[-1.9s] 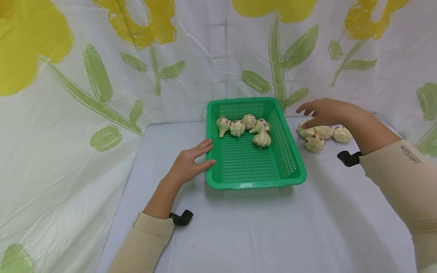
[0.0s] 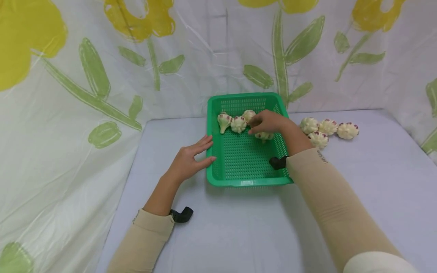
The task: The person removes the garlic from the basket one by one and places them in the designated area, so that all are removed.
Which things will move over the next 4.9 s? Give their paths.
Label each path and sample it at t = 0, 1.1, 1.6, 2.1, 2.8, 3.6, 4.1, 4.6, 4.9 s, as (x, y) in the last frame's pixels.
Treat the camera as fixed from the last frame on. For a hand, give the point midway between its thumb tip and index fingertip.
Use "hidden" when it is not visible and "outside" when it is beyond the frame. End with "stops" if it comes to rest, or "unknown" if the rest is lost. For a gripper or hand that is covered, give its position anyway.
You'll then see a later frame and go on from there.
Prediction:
white garlic bulb: (264, 135) (254, 134) (253, 134) (253, 133) (253, 134) (254, 134) (253, 133) (251, 129) (250, 129)

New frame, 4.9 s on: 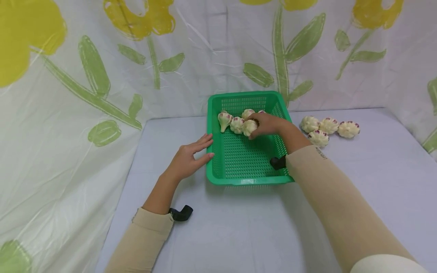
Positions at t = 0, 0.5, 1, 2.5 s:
white garlic bulb: (250, 127) (248, 126) (245, 122) (278, 102)
right hand: (245, 128) (244, 127) (240, 124) (272, 103)

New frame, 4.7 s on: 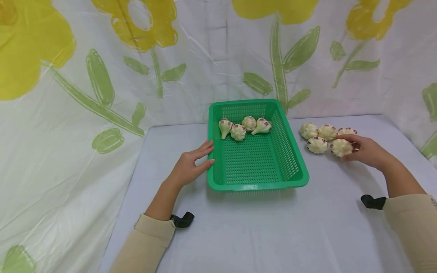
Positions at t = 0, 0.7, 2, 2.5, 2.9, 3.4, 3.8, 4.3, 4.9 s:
right hand: (336, 147) (334, 148) (331, 146) (330, 146) (330, 146) (335, 144) (339, 136) (324, 117) (281, 101)

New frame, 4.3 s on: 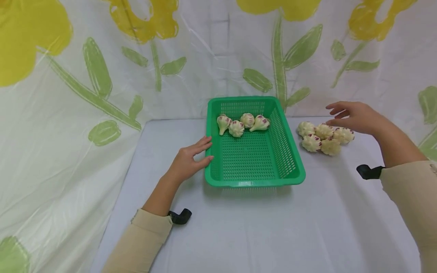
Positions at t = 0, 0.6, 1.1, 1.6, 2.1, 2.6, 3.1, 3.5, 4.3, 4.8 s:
purple-spotted garlic bulb: (261, 123) (261, 123) (261, 123) (261, 123) (261, 124) (260, 123) (259, 124) (258, 127) (254, 137) (254, 138)
right hand: (322, 117) (281, 99) (254, 108) (250, 114) (249, 116) (248, 120) (251, 120) (251, 119) (247, 130) (247, 135)

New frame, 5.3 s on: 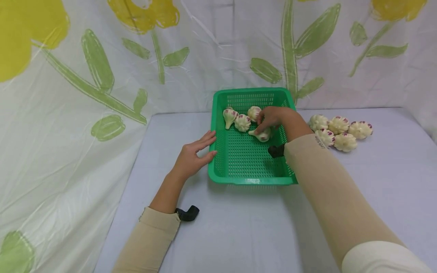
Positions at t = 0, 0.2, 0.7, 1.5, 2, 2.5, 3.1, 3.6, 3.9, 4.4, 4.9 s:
purple-spotted garlic bulb: (262, 134) (262, 135) (259, 136) (258, 138) (258, 138) (254, 137) (252, 134) (251, 129) (251, 126) (259, 115) (292, 105)
right hand: (254, 130) (254, 130) (253, 127) (248, 137) (251, 140) (247, 137) (246, 134) (245, 129) (245, 126) (252, 116) (284, 105)

